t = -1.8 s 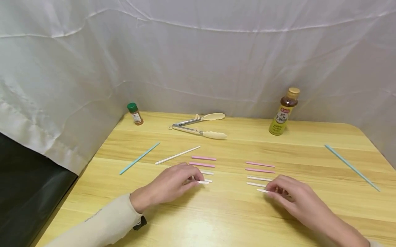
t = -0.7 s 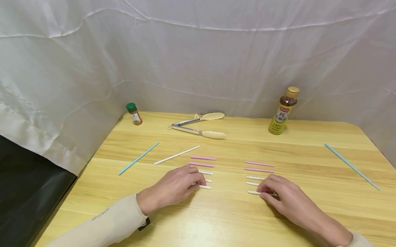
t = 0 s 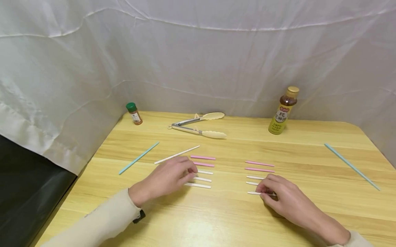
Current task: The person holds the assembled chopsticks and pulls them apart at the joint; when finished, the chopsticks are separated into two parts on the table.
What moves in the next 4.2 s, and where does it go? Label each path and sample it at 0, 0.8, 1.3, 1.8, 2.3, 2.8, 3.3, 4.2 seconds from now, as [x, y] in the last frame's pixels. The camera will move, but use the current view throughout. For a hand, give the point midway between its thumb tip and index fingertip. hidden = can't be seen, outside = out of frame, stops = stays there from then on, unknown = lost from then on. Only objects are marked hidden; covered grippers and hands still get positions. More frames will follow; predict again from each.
white chopstick handle half: [166, 158] [170, 157] [176, 156] [209, 181] [227, 189] [227, 187] [227, 187] [229, 190]
white chopstick tip half: [189, 150] [189, 150] [196, 150] [237, 183] [248, 191] [249, 191] [249, 191] [249, 194]
left hand: [196, 174] [172, 159] [177, 157] [208, 180] [227, 188] [230, 188] [232, 189] [232, 193]
right hand: [260, 194] [260, 194] [258, 191] [254, 180] [247, 189] [248, 192] [246, 193] [247, 197]

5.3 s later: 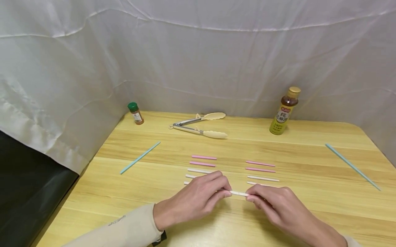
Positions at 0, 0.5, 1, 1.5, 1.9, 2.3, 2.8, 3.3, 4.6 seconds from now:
white chopstick handle half: [231, 192] [189, 171] [191, 185] [198, 192] stops
white chopstick tip half: [249, 196] [300, 185] [272, 198] [259, 203] [258, 202] stops
blue chopstick handle half: [339, 155] [339, 155] [339, 155] [339, 155] [339, 155] [339, 155] [332, 152] [326, 150] [222, 189]
blue chopstick tip half: [367, 179] [367, 179] [367, 179] [367, 179] [367, 179] [361, 175] [357, 172] [353, 169] [251, 193]
left hand: [231, 194] [194, 173] [196, 187] [199, 193] [201, 192] [201, 191] [201, 191] [201, 191] [229, 192]
right hand: [249, 199] [296, 187] [271, 200] [259, 204] [261, 202] [323, 160] unknown

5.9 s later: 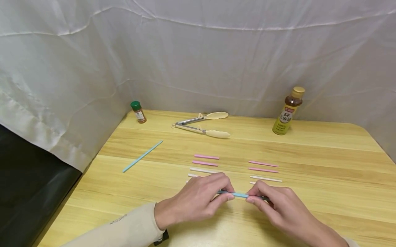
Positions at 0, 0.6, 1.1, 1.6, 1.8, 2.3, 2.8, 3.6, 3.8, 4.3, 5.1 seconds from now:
blue chopstick handle half: [231, 194] [231, 195] [229, 195] [230, 197] [230, 197] [203, 183] [200, 193] [201, 200] [200, 200] [200, 201] [196, 200]
blue chopstick tip half: [256, 197] [255, 198] [253, 200] [250, 202] [248, 201] [265, 207] [278, 211] [262, 218] [262, 217] [262, 217] [258, 219]
left hand: [233, 196] [232, 197] [233, 198] [236, 202] [237, 203] [214, 188] [205, 195] [203, 201] [203, 202] [202, 200] [140, 160]

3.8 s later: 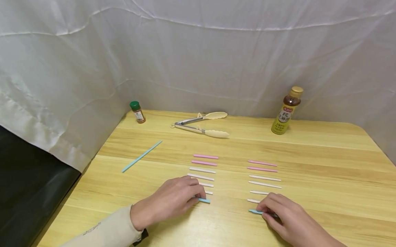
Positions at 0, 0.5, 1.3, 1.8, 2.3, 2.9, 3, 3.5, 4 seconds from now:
blue chopstick handle half: [133, 163] [133, 163] [135, 161] [143, 159] [184, 172] [221, 192] [221, 192] [225, 192] [228, 196]
blue chopstick tip half: [153, 148] [153, 148] [153, 148] [162, 149] [207, 167] [243, 194] [244, 194] [249, 197] [249, 200]
left hand: [202, 201] [202, 199] [140, 160] [147, 159] [186, 171] [223, 192] [224, 192] [234, 196] [236, 200]
right hand: [260, 214] [260, 214] [260, 215] [260, 214] [261, 196] [244, 193] [244, 195] [243, 198] [244, 202]

